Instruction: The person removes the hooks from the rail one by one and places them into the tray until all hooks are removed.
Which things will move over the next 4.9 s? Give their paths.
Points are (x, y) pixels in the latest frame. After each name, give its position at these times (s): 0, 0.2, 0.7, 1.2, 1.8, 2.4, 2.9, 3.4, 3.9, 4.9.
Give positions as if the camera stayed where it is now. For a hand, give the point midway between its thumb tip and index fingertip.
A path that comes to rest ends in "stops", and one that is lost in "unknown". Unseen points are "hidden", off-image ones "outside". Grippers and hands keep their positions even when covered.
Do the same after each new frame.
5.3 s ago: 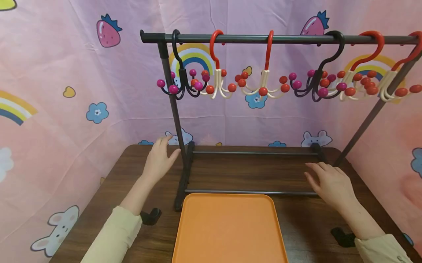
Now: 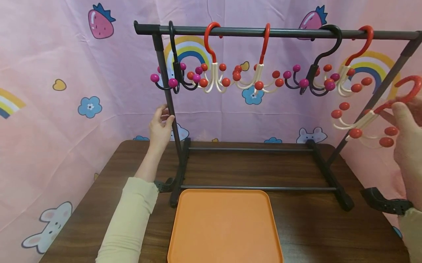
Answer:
red and cream multi-prong hook: (369, 118) (351, 129) (309, 147) (279, 158) (247, 177) (222, 193) (207, 200) (198, 202) (194, 204) (194, 203)
right hand: (386, 103) (366, 113) (315, 133) (280, 149) (245, 171) (217, 187) (201, 194) (192, 196) (191, 200) (268, 150)

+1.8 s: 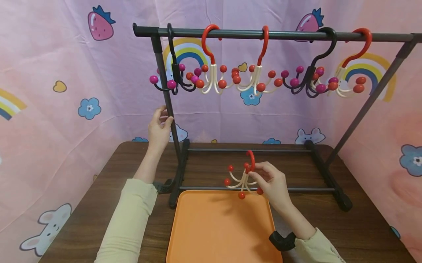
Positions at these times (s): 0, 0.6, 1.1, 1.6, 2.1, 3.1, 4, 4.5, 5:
red and cream multi-prong hook: (245, 178) (220, 193) (206, 201) (196, 202) (193, 204) stops
right hand: (243, 171) (216, 188) (199, 195) (190, 197) (190, 201) (266, 151) (348, 68) (354, 50) (354, 44)

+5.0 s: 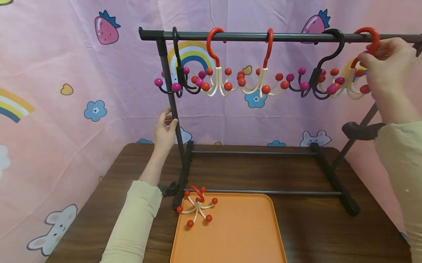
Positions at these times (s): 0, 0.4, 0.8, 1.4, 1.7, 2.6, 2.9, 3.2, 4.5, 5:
red and cream multi-prong hook: (350, 74) (358, 70) (372, 63) (369, 93) (356, 108) (296, 156) (272, 171) (256, 181) (222, 203) (219, 205)
right hand: (362, 45) (372, 40) (388, 30) (386, 69) (374, 87) (303, 144) (274, 164) (255, 176) (217, 198) (214, 202)

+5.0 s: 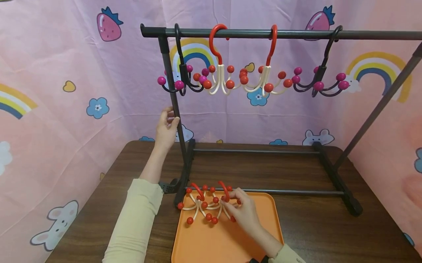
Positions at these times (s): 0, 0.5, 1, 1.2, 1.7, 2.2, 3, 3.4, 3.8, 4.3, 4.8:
black hook with magenta balls: (320, 73) (320, 73) (320, 73) (320, 73) (320, 73) (320, 73) (321, 74) (335, 65) (332, 82) (316, 112) (289, 141)
right hand: (216, 200) (223, 197) (256, 168) (273, 151) (305, 104) (324, 58) (316, 48) (331, 38) (332, 58) (317, 91) (286, 126)

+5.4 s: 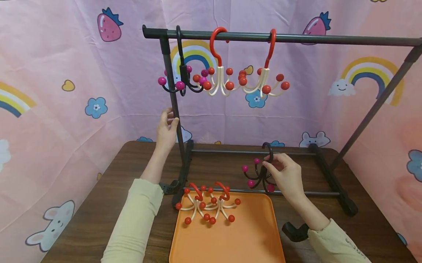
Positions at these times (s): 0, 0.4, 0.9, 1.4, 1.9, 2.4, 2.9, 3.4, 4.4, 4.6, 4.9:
black hook with magenta balls: (263, 172) (256, 185) (249, 198) (248, 205) stops
right hand: (258, 162) (248, 176) (242, 191) (241, 201) (247, 199) (260, 164) (277, 119) (281, 71) (262, 49) (264, 44) (267, 44)

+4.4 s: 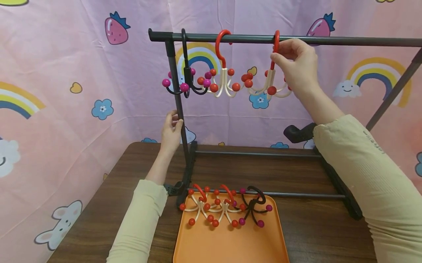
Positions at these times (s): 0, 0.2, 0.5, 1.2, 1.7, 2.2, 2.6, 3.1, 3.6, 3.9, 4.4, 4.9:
red and cream multi-prong hook: (270, 75) (274, 71) (274, 69) (263, 107) (246, 144) (226, 176) (212, 204) (200, 224) (198, 234) (196, 235) (195, 239) (195, 238)
right hand: (266, 50) (268, 46) (271, 46) (262, 87) (243, 128) (221, 165) (206, 191) (196, 213) (193, 226) (193, 229) (192, 236) (203, 206)

